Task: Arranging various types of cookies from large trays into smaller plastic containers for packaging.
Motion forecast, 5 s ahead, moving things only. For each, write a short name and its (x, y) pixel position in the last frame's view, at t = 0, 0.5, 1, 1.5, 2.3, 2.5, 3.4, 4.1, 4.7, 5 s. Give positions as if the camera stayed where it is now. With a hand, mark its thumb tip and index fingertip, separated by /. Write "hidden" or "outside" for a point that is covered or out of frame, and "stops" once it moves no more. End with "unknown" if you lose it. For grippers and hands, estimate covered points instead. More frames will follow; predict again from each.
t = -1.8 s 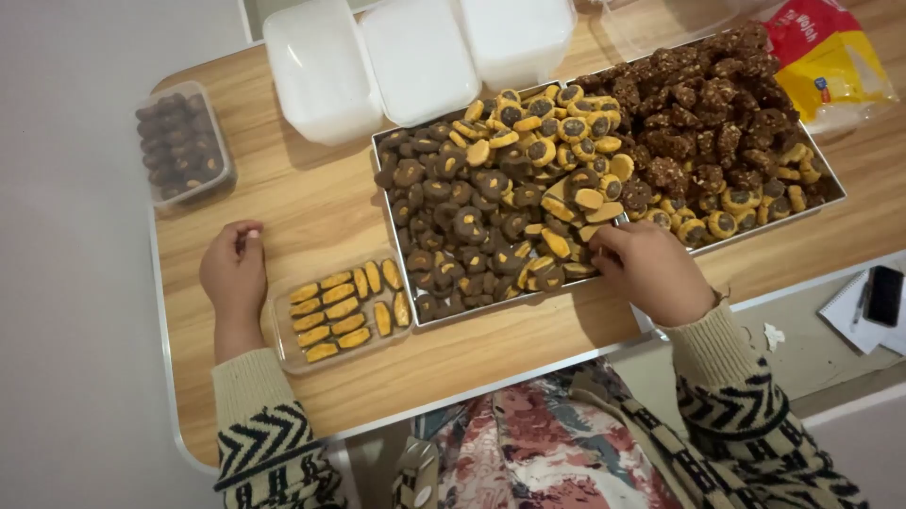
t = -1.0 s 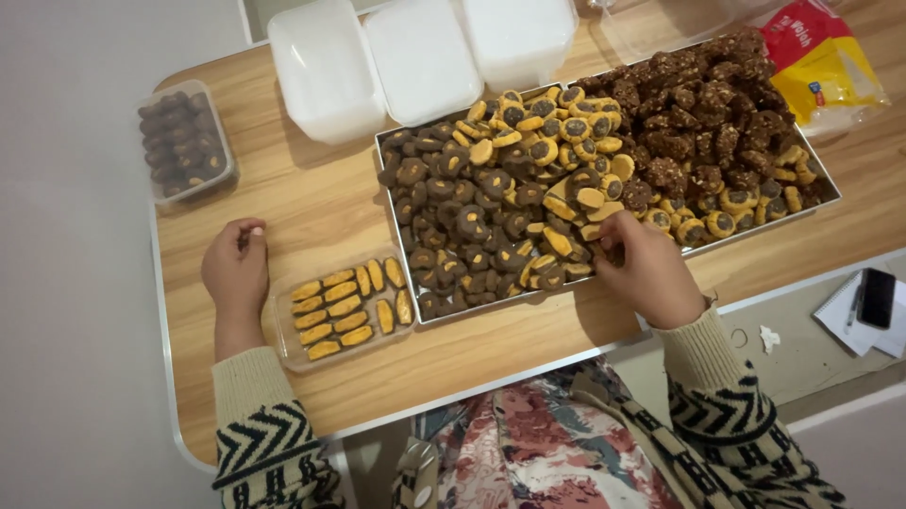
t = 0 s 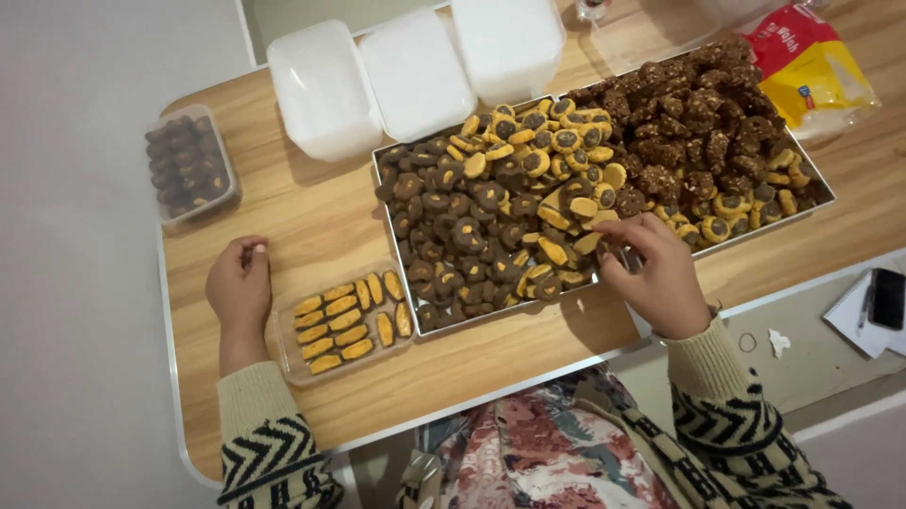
oblong yellow chocolate cookie: (609, 243) (585, 234) (449, 269) (367, 312) (387, 308) (388, 309) (372, 321) (593, 249) (600, 251) hidden
right hand: (604, 259)/(597, 230) (583, 241)/(594, 212) (459, 280)/(456, 254) (369, 312)/(364, 302) (389, 301)/(388, 297) (389, 301)/(389, 301) (381, 323)/(375, 315) (603, 243)/(609, 246) (608, 244)/(612, 249) (597, 231)/(595, 225)

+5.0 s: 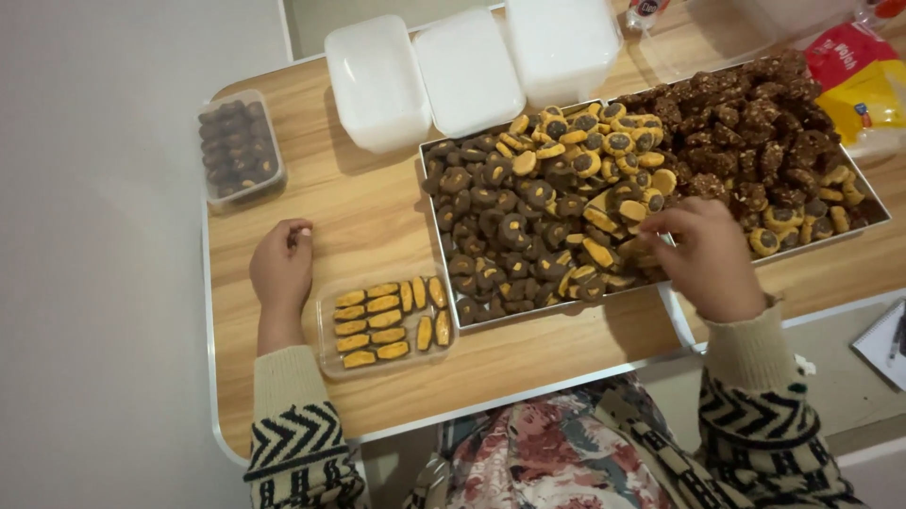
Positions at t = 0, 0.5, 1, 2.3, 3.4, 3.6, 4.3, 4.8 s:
oblong yellow chocolate cookie: hidden hidden (582, 221) (415, 326) (415, 327) (412, 329) stops
right hand: (645, 238)/(643, 232) (570, 246)/(581, 237) (600, 214)/(590, 201) (412, 318)/(403, 311) (419, 310)/(401, 298) (414, 342)/(419, 315) (438, 360)/(416, 313) (440, 363)/(424, 317)

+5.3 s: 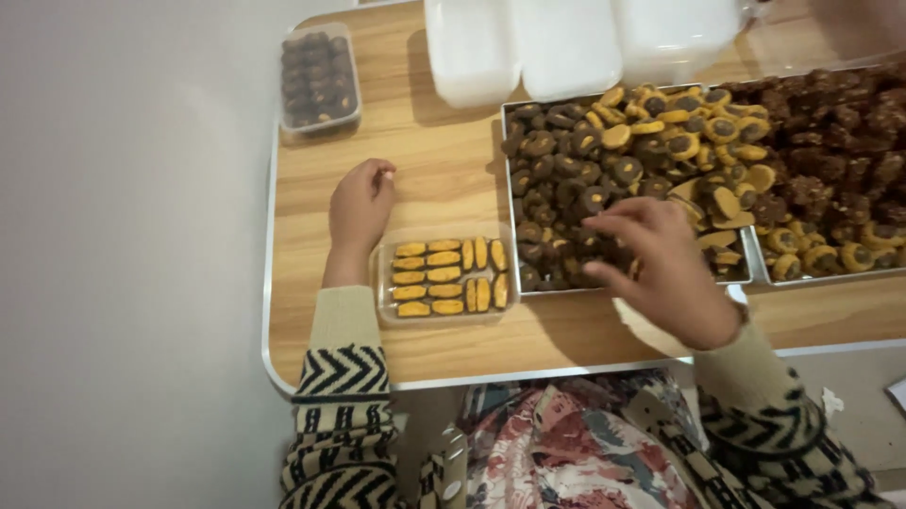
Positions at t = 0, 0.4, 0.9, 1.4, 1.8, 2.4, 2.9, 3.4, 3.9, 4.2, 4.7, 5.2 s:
oblong yellow chocolate cookie: hidden hidden hidden hidden hidden (686, 191) (644, 192) (667, 206) stops
right hand: (587, 271)/(586, 228) (725, 251)/(713, 226) (690, 259)/(697, 221) (637, 257)/(633, 246) (643, 253)/(640, 240) (694, 182)/(693, 167) (635, 197)/(641, 191) (578, 249)/(583, 247) (565, 253)/(577, 252) (566, 266)/(576, 255) (573, 267)/(572, 256) (551, 258)/(555, 249)

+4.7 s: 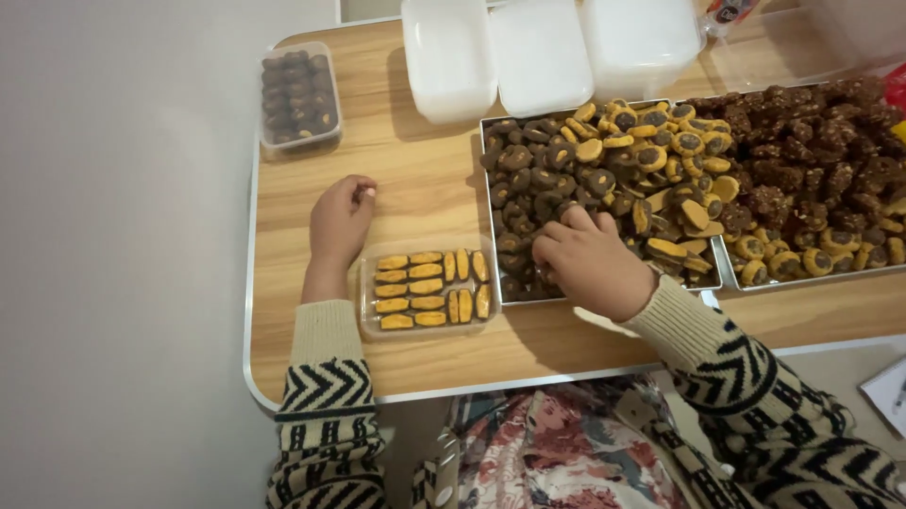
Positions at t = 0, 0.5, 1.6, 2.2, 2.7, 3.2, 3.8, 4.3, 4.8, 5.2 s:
oblong yellow chocolate cookie: hidden hidden hidden hidden hidden (663, 249) (676, 241) (637, 242) (490, 275) (481, 290)
right hand: (553, 276)/(552, 266) (531, 269)/(535, 260) (487, 279)/(479, 246) (485, 268)/(483, 249) (624, 208)/(638, 169) (668, 270)/(664, 243) (685, 247)/(682, 228) (648, 245)/(633, 224) (501, 278)/(487, 274) (488, 295)/(485, 292)

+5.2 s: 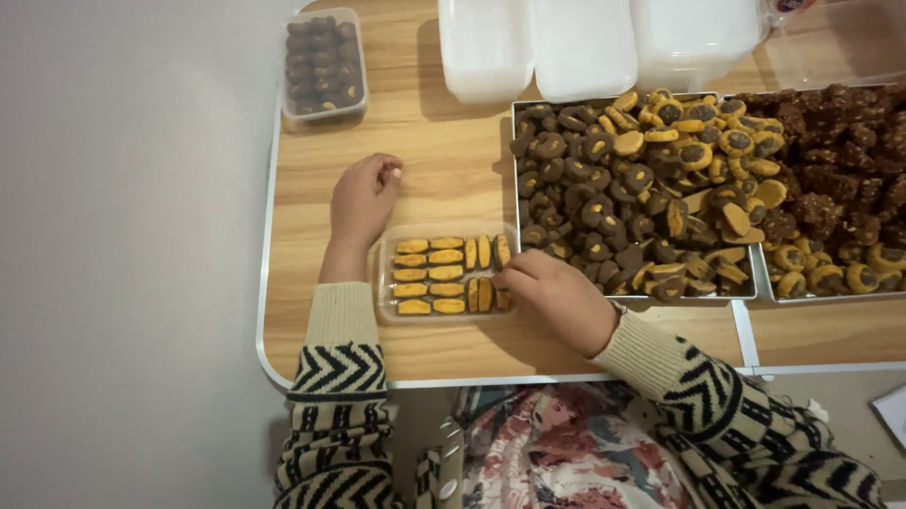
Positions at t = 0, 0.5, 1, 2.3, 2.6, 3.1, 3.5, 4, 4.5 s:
oblong yellow chocolate cookie: hidden hidden hidden hidden hidden hidden (725, 273) (731, 264) (767, 262)
right hand: (508, 287)/(505, 284) (519, 300)/(511, 304) (511, 301)/(506, 305) (503, 281)/(491, 281) (506, 292)/(498, 298) (750, 239)/(738, 224) (733, 277)/(735, 268) (729, 272)/(733, 258) (781, 269)/(751, 244)

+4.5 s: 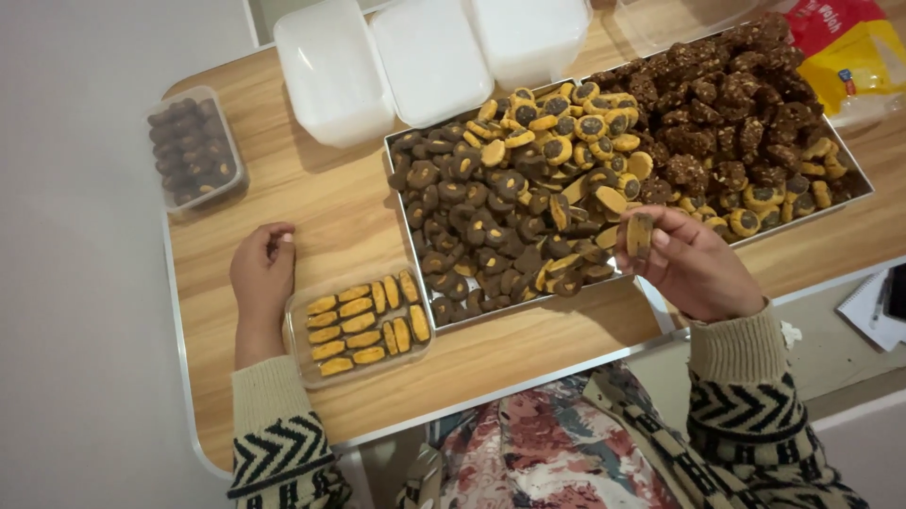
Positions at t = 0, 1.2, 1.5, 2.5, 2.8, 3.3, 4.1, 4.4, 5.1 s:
oblong yellow chocolate cookie: (640, 235) (613, 234) hidden hidden hidden hidden hidden hidden hidden
oblong yellow chocolate cookie: hidden hidden hidden hidden hidden hidden (619, 262) (621, 256) (443, 282)
right hand: (652, 239)/(624, 219) (612, 222)/(616, 192) (646, 240)/(642, 225) (598, 269)/(597, 250) (598, 226)/(599, 210) (593, 286)/(597, 272) (626, 276)/(620, 251) (632, 260)/(627, 239) (446, 277)/(447, 261)

